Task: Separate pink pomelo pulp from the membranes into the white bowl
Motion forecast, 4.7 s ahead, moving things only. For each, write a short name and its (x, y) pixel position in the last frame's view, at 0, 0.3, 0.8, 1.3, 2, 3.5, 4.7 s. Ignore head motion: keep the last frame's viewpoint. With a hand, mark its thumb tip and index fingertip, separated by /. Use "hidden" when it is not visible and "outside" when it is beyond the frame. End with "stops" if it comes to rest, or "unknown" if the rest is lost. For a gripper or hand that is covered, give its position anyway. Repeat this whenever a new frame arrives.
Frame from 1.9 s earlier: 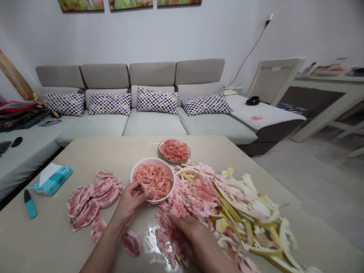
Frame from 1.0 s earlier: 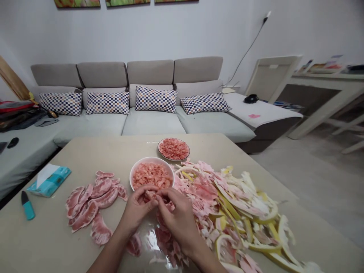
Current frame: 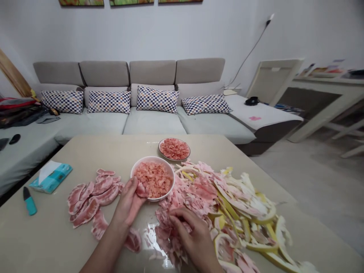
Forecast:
pink pomelo segment: (141, 190) (139, 187) (148, 187) (151, 190) (147, 186) (148, 190) (140, 188)
left hand: (138, 178)/(138, 183) (135, 177)/(138, 179) (154, 190)/(152, 178) (155, 192)/(151, 187) (150, 189)/(148, 183) (151, 192)/(148, 190) (147, 189)/(144, 184)
right hand: (173, 215)/(169, 218) (189, 228)/(182, 226) (174, 203)/(172, 205) (154, 193)/(153, 184) (153, 182)/(151, 181) (153, 188)/(151, 186) (162, 175)/(161, 171)

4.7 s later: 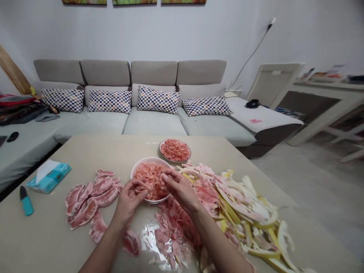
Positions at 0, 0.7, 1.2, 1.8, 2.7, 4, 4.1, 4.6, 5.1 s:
pink pomelo segment: (140, 190) (143, 191) (145, 191) (143, 192) (142, 193) (155, 201) (154, 197) (152, 197) (148, 197)
left hand: (147, 191)/(144, 185) (147, 189)/(146, 181) (150, 189)/(151, 185) (147, 190)/(150, 190) (146, 185)/(148, 186) (156, 195)/(160, 191) (158, 198)/(157, 188) (158, 201)/(153, 193) (157, 199)/(152, 192)
right hand: (163, 177)/(162, 172) (162, 180)/(163, 179) (155, 180)/(155, 179) (151, 184)/(151, 184) (148, 191)/(144, 184) (166, 181)/(162, 182) (163, 191)/(160, 186) (160, 196)/(158, 195) (155, 194)/(153, 189)

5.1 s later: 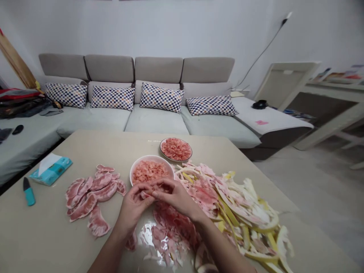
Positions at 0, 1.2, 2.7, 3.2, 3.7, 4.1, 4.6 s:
pink pomelo segment: (146, 194) (139, 192) (146, 196) (145, 195) (147, 197) (150, 200) (149, 197)
left hand: (155, 197)/(150, 190) (142, 194)/(138, 189) (149, 198)/(146, 187) (147, 198)/(141, 187) (151, 199)/(148, 191) (151, 199)/(151, 199) (150, 199)/(150, 193)
right hand: (153, 192)/(151, 186) (158, 177)/(157, 172) (151, 192)/(153, 199) (146, 201)/(146, 202) (153, 203)/(156, 210) (154, 205)/(162, 211) (152, 201)/(154, 202)

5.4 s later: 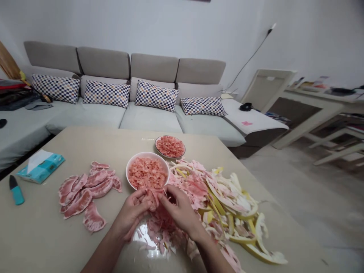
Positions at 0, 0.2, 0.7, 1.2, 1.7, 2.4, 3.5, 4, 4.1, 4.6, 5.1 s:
pink pomelo segment: (154, 198) (152, 195) (149, 195) (152, 200) (149, 198) (152, 202) (141, 192) stops
left hand: (153, 200)/(152, 190) (149, 196)/(149, 188) (152, 198)/(148, 189) (153, 200)/(152, 189) (153, 197)/(149, 190) (157, 210)/(154, 198) (145, 198)/(143, 187) (142, 194)/(140, 184) (141, 194)/(139, 183) (143, 193)/(136, 185) (145, 198)/(140, 190)
right hand: (160, 193)/(163, 201) (158, 191)/(160, 199) (152, 193)/(154, 198) (160, 193)/(161, 203) (158, 201)/(154, 200) (157, 212)/(157, 202) (149, 186)/(149, 195) (153, 173)/(157, 184) (155, 171)/(158, 180) (152, 177)/(149, 172) (143, 184)/(145, 192)

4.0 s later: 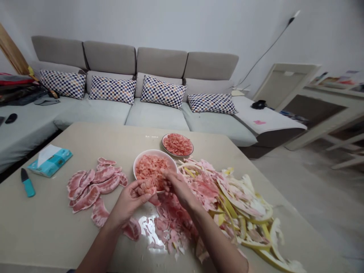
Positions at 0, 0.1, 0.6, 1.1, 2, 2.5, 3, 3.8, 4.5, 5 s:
pink pomelo segment: (148, 189) (147, 189) (147, 189) (149, 191) (147, 189) (146, 189) (147, 191) (147, 198) (153, 200) (155, 198)
left hand: (151, 193)/(149, 182) (150, 193)/(147, 181) (153, 193)/(145, 183) (155, 197)/(149, 189) (152, 194)/(146, 182) (149, 187)/(151, 187) (148, 191)/(152, 195) (152, 191)/(153, 194) (150, 187)/(159, 190) (160, 200)/(155, 193)
right hand: (163, 172)/(166, 183) (165, 170)/(167, 179) (162, 176)/(158, 171) (154, 183)/(154, 191) (164, 173)/(162, 177) (152, 182)/(150, 182) (152, 186)/(151, 188) (162, 181)/(158, 178) (173, 200)/(168, 202) (176, 204)/(174, 207)

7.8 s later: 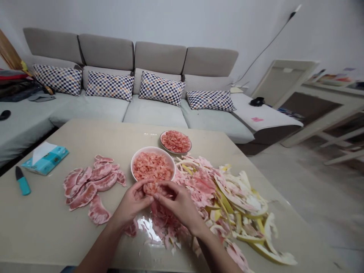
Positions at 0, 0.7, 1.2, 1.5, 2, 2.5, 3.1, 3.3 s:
left hand: (154, 197)/(152, 180) (154, 198)/(152, 185) (151, 191)/(147, 179) (150, 191)/(146, 179) (148, 190)/(147, 178) (152, 194)/(146, 182) stops
right hand: (155, 194)/(155, 185) (160, 191)/(160, 189) (153, 188)/(153, 185) (153, 189)/(151, 185) (160, 176)/(153, 170) (149, 190)/(150, 187) (151, 188)/(152, 192) (153, 190)/(152, 192)

